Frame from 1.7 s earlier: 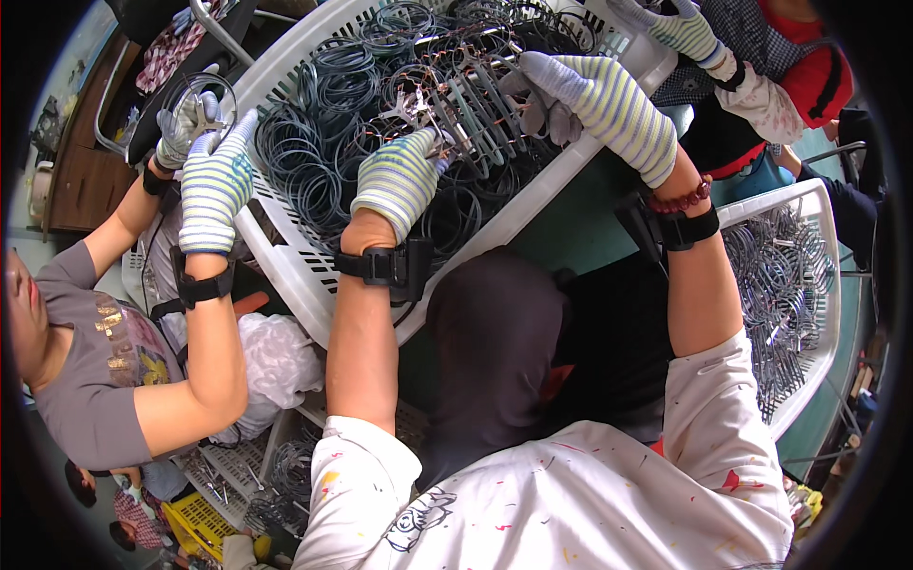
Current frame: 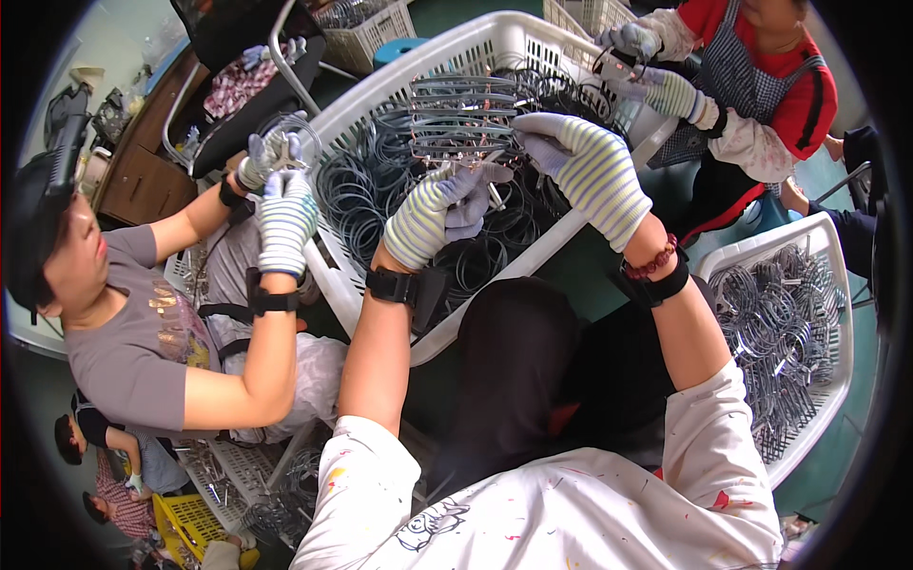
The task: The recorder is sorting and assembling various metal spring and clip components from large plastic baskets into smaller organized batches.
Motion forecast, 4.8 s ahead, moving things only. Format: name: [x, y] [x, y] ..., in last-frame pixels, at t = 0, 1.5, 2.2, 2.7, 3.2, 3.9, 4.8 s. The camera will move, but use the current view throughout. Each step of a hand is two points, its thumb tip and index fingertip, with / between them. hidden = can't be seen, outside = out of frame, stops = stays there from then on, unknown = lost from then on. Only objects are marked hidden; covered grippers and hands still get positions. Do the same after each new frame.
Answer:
assembled wire ring cage: [462, 123] [605, 256] [842, 267] [832, 373] [871, 350] [822, 379] hidden
left hand: [468, 163]/[505, 181] [683, 340]/[686, 290] [694, 375]/[703, 346] [672, 361]/[681, 347] [670, 368]/[678, 353] [667, 365]/[665, 350] [595, 298]/[609, 281]
right hand: [530, 147]/[520, 126] [640, 366]/[645, 316] [817, 355]/[799, 351] [815, 420]/[816, 425] [850, 397]/[843, 411] [820, 400]/[822, 413] [860, 388]/[854, 380]

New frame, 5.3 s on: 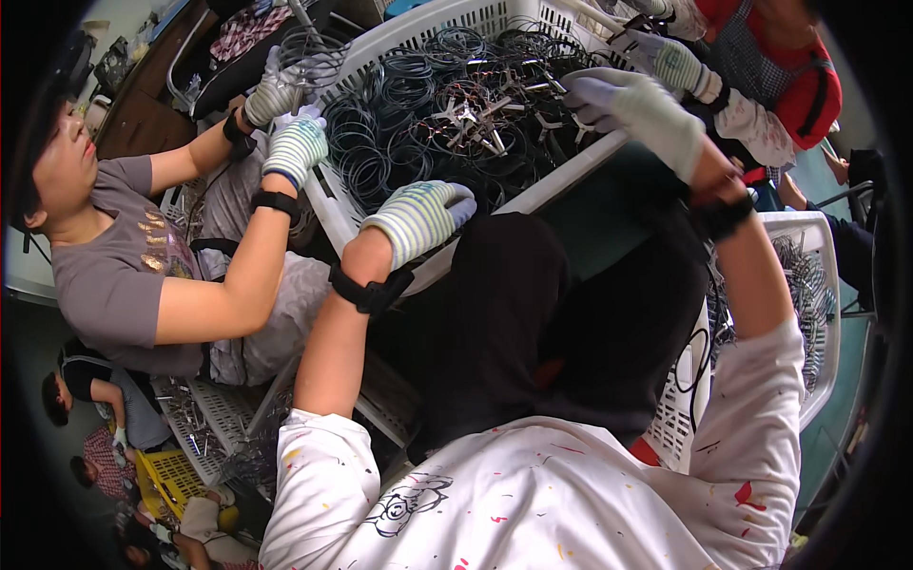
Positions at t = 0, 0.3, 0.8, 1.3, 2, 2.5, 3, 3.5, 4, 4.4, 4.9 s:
Y-shaped metal bracket with wavy prongs: hidden hidden hidden [437, 61] [479, 84] [479, 76] [519, 76] [496, 68] [587, 70] [593, 94] [583, 99]
left hand: [471, 204]/[467, 199] [477, 221]/[472, 214] [485, 201]/[483, 190] [472, 133]/[456, 80] [510, 140]/[495, 106] [496, 82]/[506, 101] [534, 81]/[543, 88] [446, 43]/[446, 51] [532, 60]/[551, 142] [538, 69]/[555, 136] [527, 83]/[540, 140]
right hand: [579, 82]/[567, 84] [476, 125]/[471, 121] [525, 27]/[538, 28] [508, 37]/[516, 52] [538, 44]/[552, 53] [554, 43]/[556, 62] [549, 63]/[544, 103] [532, 57]/[551, 69] [655, 85]/[659, 104] [677, 105]/[626, 131] [647, 109]/[612, 141]

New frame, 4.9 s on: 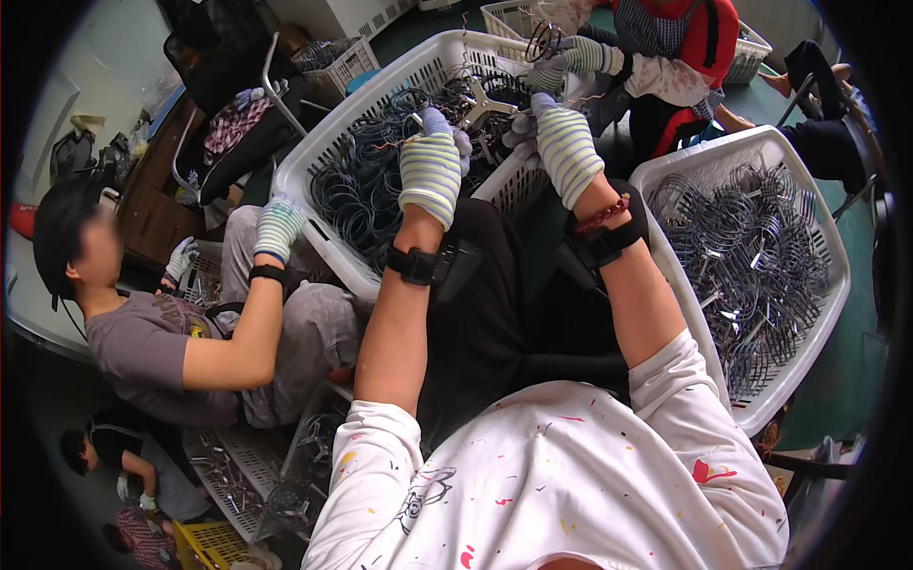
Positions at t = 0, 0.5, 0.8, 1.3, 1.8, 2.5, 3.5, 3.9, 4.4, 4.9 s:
Y-shaped metal bracket with wavy prongs: [482, 104] [493, 117] [484, 134] [492, 134] [493, 124] [411, 117] [421, 151] [421, 140] [430, 149] [432, 133]
left hand: [435, 105]/[456, 141] [444, 118]/[435, 119] [458, 99]/[443, 125] [451, 110]/[438, 139] [442, 102]/[459, 142] [430, 126]/[435, 118] [447, 175]/[462, 166] [437, 140]/[442, 143] [465, 149]/[466, 155] [454, 148]/[459, 144]
right hand: [534, 93]/[516, 127] [531, 95]/[543, 112] [513, 102]/[523, 116] [518, 91]/[525, 110] [517, 80]/[511, 105] [457, 84]/[439, 87] [421, 111]/[427, 126] [456, 110]/[444, 118] [443, 118]/[453, 131] [440, 96]/[444, 123]

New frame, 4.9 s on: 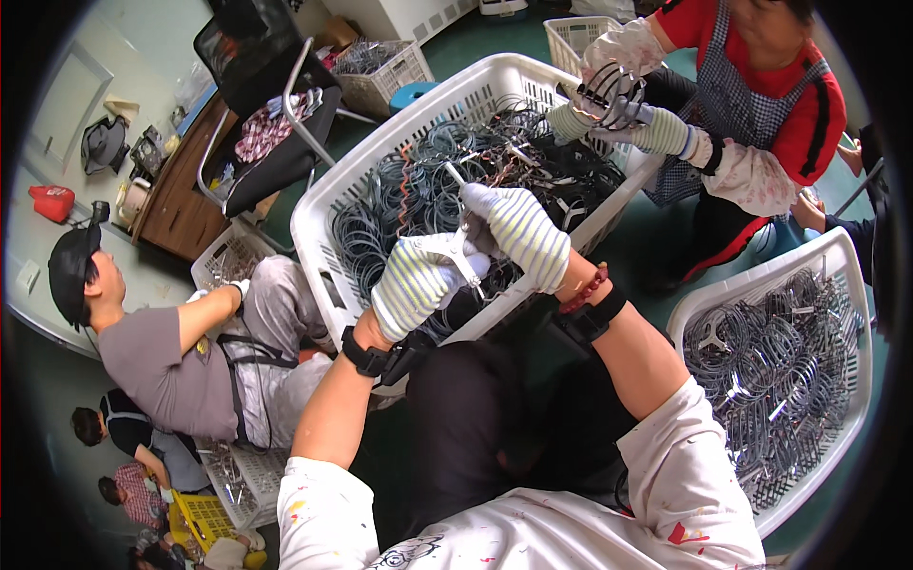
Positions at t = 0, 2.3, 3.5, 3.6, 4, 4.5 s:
Y-shaped metal bracket with wavy prongs: [448, 244] [291, 255] [455, 181] [478, 179] [494, 169] [485, 176]
bunch of gray metal rings: hidden hidden [535, 204] [550, 203] [537, 151] [525, 155]
left hand: [471, 272]/[479, 266] [330, 264]/[343, 247] [536, 177]/[528, 149] [561, 178]/[551, 148] [554, 182]/[528, 142] [509, 184]/[492, 135]
right hand: [466, 186]/[467, 224] [394, 257]/[396, 253] [545, 178]/[546, 162] [557, 175]/[558, 159] [556, 183]/[556, 196] [577, 164]/[570, 162]

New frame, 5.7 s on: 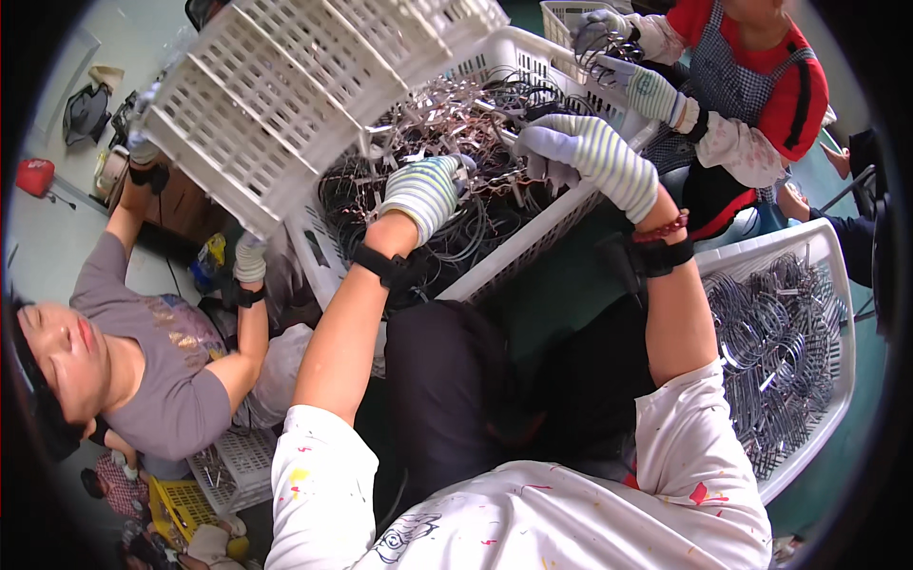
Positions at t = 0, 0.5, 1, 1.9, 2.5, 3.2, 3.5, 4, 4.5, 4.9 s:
Y-shaped metal bracket with wavy prongs: [468, 174] [463, 180] [451, 141] [474, 141] [476, 126] [469, 134] [427, 123] [429, 129] [459, 130] [494, 146]
bunch of gray metal rings: [455, 228] [450, 237] [469, 217] [511, 228] [512, 209] [511, 221] [483, 161] [474, 177] [415, 150] [437, 125]
single gray metal ring: hidden [503, 125] [483, 105] [495, 108] [483, 101] [470, 113] [429, 103] [431, 122] [464, 118] [505, 133]
single gray metal ring: hidden hidden hidden hidden hidden hidden hidden hidden [558, 84] [556, 105]
left hand: [462, 179]/[464, 169] [445, 185]/[451, 174] [463, 161]/[454, 158] [498, 154]/[522, 157] [493, 145]/[514, 152] [486, 148]/[514, 155] [447, 125]/[461, 122] [454, 130]/[459, 139] [440, 144]/[425, 130] [461, 150]/[474, 130]
right hand: [533, 132]/[524, 146] [521, 166]/[521, 153] [504, 134]/[500, 116] [496, 140]/[509, 78] [537, 118]/[547, 62] [525, 128]/[521, 86] [536, 132]/[536, 127] [535, 127]/[523, 138] [604, 87]/[589, 90] [590, 92]/[576, 93]

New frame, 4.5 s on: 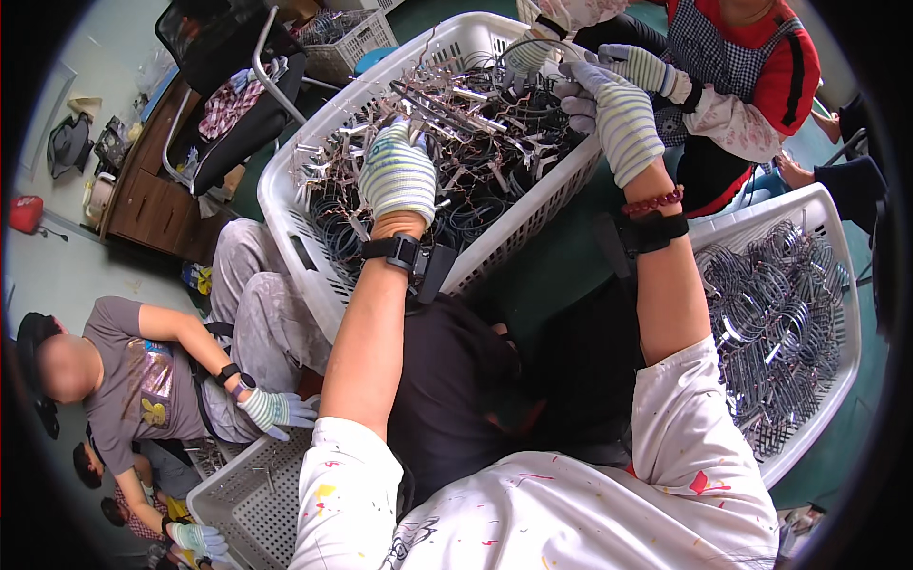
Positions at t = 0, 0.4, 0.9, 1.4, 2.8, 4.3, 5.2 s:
Y-shaped metal bracket with wavy prongs: [435, 121] [472, 134] [461, 144] [468, 148] [435, 138] [414, 109] [372, 125]
bunch of gray metal rings: [392, 145] [411, 118] [400, 127] [404, 124] [387, 154] [477, 196] [451, 148]
single gray metal ring: [439, 108] [482, 120] [473, 133] [481, 147] [450, 125] [412, 92] [366, 113]
single gray metal ring: [534, 66] [533, 86] [508, 92] [523, 98] [456, 115] [417, 65] [356, 93]
left hand: [417, 137]/[401, 124] [438, 141]/[450, 120] [432, 143]/[441, 132] [436, 148]/[449, 133] [407, 153]/[414, 138] [445, 132]/[477, 132] [409, 113]/[419, 116]
right hand: [581, 64]/[566, 69] [567, 71]/[553, 73] [544, 81]/[532, 96] [550, 76]/[538, 99] [479, 127]/[462, 105] [511, 85]/[512, 46] [496, 122]/[499, 137]

